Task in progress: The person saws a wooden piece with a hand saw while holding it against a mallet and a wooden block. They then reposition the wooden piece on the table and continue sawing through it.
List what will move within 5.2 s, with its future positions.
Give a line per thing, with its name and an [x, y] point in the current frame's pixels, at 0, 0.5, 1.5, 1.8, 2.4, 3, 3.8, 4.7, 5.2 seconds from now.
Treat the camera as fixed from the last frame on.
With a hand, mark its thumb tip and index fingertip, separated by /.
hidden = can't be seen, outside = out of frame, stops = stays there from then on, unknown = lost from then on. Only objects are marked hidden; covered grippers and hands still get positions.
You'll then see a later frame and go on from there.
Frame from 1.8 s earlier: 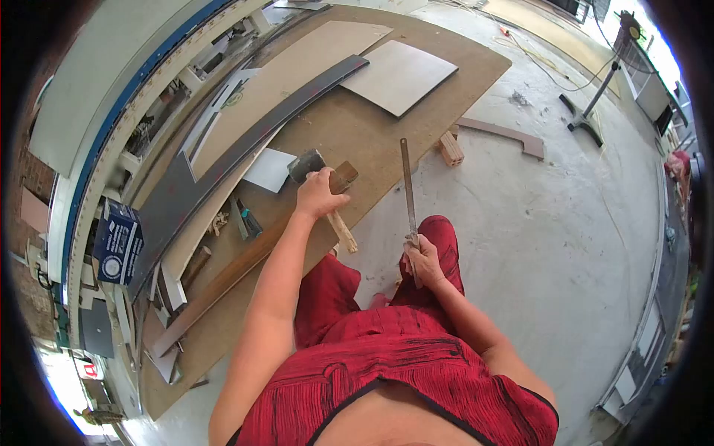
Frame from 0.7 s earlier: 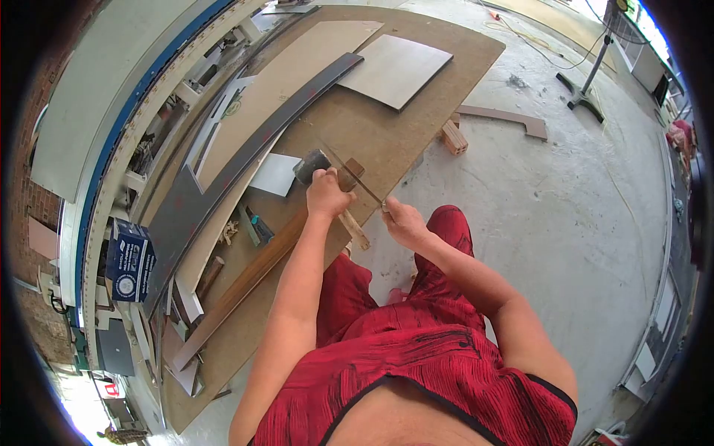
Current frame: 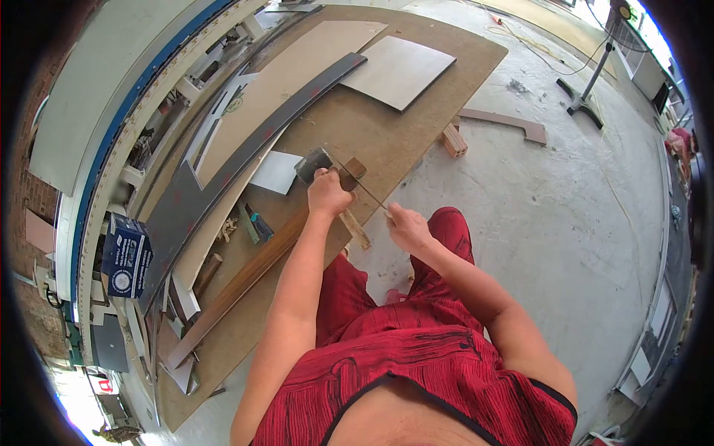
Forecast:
thin-bladed hand saw: [365, 188] [355, 180] [359, 182] [387, 212] [387, 211] [383, 207] [353, 176] [386, 208] [384, 206]
right hand: [391, 218]/[395, 214] [380, 208]/[381, 202] [388, 214]/[390, 210] [412, 241]/[413, 237] [412, 242]/[415, 238] [409, 239]/[413, 236] [377, 202]/[380, 199] [414, 244]/[419, 241] [410, 239]/[417, 239]

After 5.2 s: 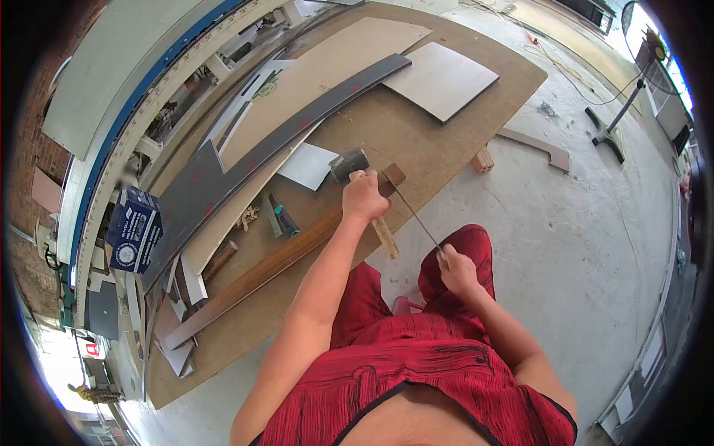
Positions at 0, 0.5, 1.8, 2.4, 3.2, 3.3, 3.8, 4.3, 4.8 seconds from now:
thin-bladed hand saw: [417, 217] [406, 203] [422, 223] [424, 227] [395, 188] [396, 190] [395, 188] [403, 196] [419, 218]
right hand: [439, 254]/[445, 254] [430, 240]/[433, 235] [442, 261]/[448, 259] [441, 261]/[448, 261] [413, 218]/[419, 216] [417, 222]/[423, 221] [415, 217]/[419, 216] [422, 229]/[428, 228] [439, 257]/[446, 258]

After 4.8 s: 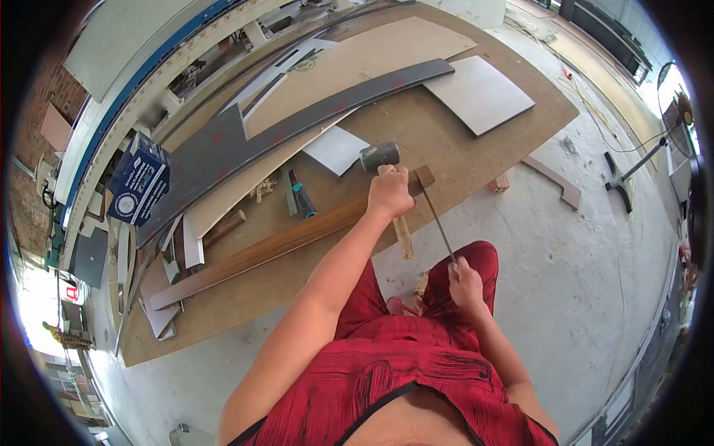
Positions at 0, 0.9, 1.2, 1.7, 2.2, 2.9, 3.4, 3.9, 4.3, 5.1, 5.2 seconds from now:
thin-bladed hand saw: [438, 224] [423, 190] [437, 219] [441, 230] [430, 207] [441, 231] [432, 209] [422, 187] [424, 190] [423, 183] [423, 182]
left hand: [408, 197]/[401, 182] [407, 200]/[399, 187] [407, 197]/[401, 181] [406, 197]/[399, 181] [408, 200]/[399, 183] [407, 196]/[399, 182] [408, 199]/[399, 182] [408, 201]/[400, 183] [408, 200]/[401, 180] [522, 367]/[527, 371] [543, 362]/[545, 379]
right hand: [451, 266]/[457, 268] [435, 224]/[442, 225] [449, 264]/[455, 267] [449, 272]/[455, 273] [443, 248]/[450, 249] [450, 268]/[456, 272] [443, 251]/[450, 251] [436, 228]/[442, 230] [438, 233]/[442, 232] [428, 217]/[432, 221] [428, 217]/[432, 220]

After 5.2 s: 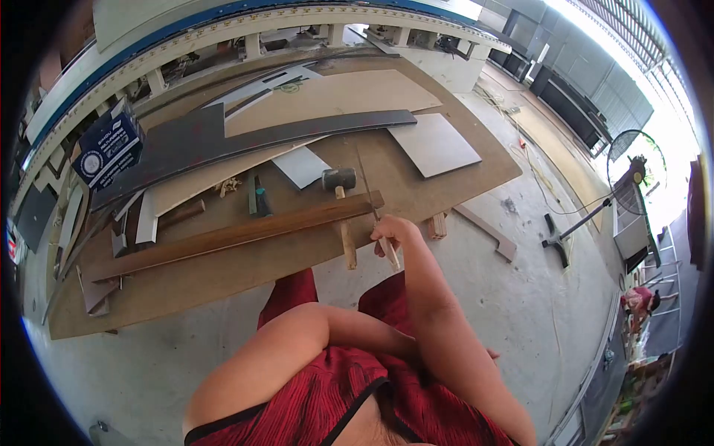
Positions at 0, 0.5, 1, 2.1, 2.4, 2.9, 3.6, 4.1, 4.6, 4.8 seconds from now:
thin-bladed hand saw: [373, 207] [373, 208] [372, 207] [376, 211] [376, 213] [376, 212] [373, 197] [377, 208] [382, 226] [372, 195]
left hand: [483, 354]/[488, 372] [491, 323]/[502, 351] [480, 312]/[497, 340] [415, 345]/[421, 333] [390, 335]/[382, 328] [365, 193]/[360, 190] [362, 194]/[355, 197] stops
right hand: [373, 237]/[375, 242] [371, 238]/[375, 241] [371, 237]/[374, 241] [369, 236]/[371, 240] [371, 234]/[371, 240] [368, 229]/[374, 234] [379, 227]/[385, 228] [386, 243]/[390, 243] [390, 260]/[395, 262] [378, 224]/[383, 226]

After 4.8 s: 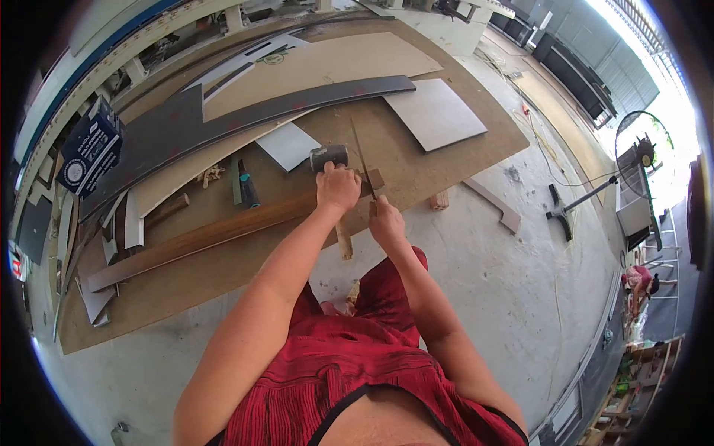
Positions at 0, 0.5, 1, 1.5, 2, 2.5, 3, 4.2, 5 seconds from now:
thin-bladed hand saw: [367, 175] [372, 189] [382, 215] [384, 227] [380, 216] [373, 192] [368, 180] [370, 184] [381, 213]
right hand: [374, 208]/[380, 210] [380, 225]/[386, 226] [390, 250]/[396, 252] [391, 263]/[398, 265] [388, 255]/[394, 257] [382, 230]/[388, 232] [378, 216]/[383, 218] [377, 212]/[382, 214] [389, 254]/[395, 257]

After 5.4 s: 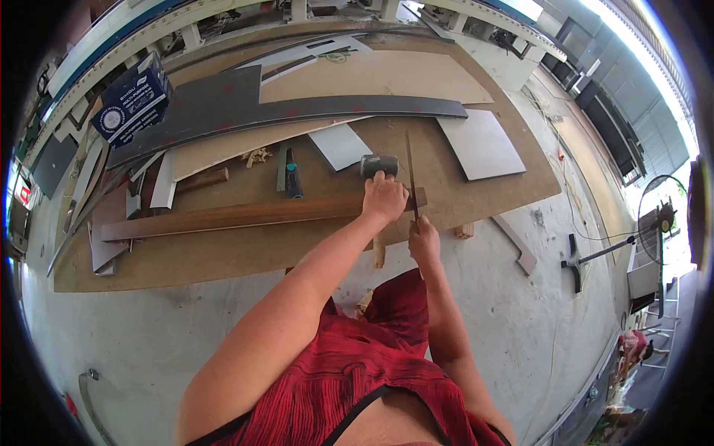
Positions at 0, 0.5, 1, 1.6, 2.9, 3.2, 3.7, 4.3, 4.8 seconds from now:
thin-bladed hand saw: [414, 192] [415, 204] [420, 242] [418, 242] [416, 222] [415, 215] [414, 202] stops
right hand: [414, 227]/[417, 231] [416, 242]/[420, 246] [420, 276]/[424, 281] [418, 278]/[423, 281] [417, 260]/[422, 264] [417, 256]/[421, 259] [416, 241]/[420, 244] [416, 239]/[420, 244] [414, 235]/[420, 239]

